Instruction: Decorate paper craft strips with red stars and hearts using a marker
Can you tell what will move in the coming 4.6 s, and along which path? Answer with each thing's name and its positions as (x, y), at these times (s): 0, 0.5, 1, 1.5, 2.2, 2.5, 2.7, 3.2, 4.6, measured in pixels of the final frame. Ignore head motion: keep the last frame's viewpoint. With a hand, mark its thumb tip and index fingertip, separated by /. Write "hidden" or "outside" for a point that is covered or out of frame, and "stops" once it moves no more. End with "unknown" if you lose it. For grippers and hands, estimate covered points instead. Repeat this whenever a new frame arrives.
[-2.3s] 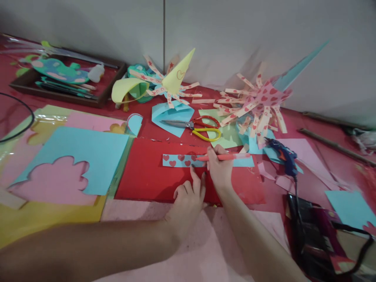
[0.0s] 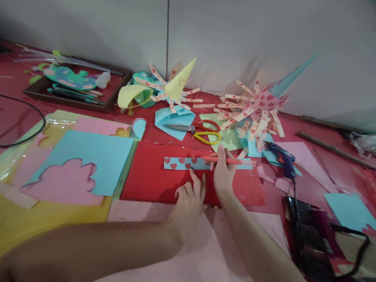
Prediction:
red marker pen: (227, 161) (227, 163) (229, 162) (229, 162) (227, 162) (225, 162) (224, 161) (225, 162) (222, 166)
blue paper strip with red hearts: (208, 164) (208, 164) (206, 164) (204, 164) (204, 167) (203, 166) (202, 166) (201, 165) (199, 164)
right hand: (222, 147)/(216, 159) (221, 147)/(213, 161) (222, 147)/(214, 156) (220, 147)/(213, 155) (218, 147)/(210, 158) (217, 147)/(209, 158) (216, 147)/(208, 158) (218, 147)/(207, 158) (201, 152)/(203, 163)

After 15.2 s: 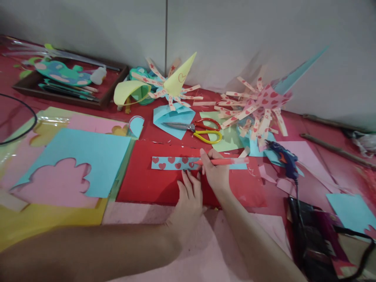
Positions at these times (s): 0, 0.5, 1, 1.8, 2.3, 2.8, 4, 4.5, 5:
red marker pen: (222, 161) (219, 162) (220, 161) (219, 162) (220, 162) (220, 162) (219, 163) (228, 164) (230, 164)
right hand: (202, 150)/(209, 165) (199, 151)/(206, 165) (199, 153)/(205, 166) (199, 151)/(205, 165) (201, 152)/(207, 165) (202, 151)/(206, 166) (201, 151)/(207, 165) (210, 148)/(212, 164) (214, 147)/(215, 164)

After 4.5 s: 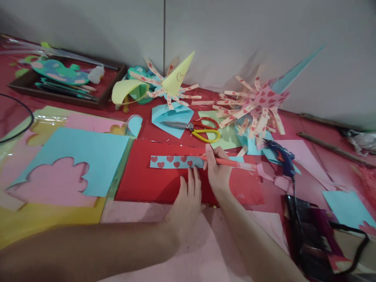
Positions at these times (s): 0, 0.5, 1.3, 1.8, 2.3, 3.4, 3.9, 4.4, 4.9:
right hand: (208, 146)/(211, 162) (212, 146)/(213, 162) (213, 147)/(212, 161) (206, 149)/(212, 164) (206, 150)/(211, 164) (201, 150)/(207, 166) (203, 152)/(209, 166) stops

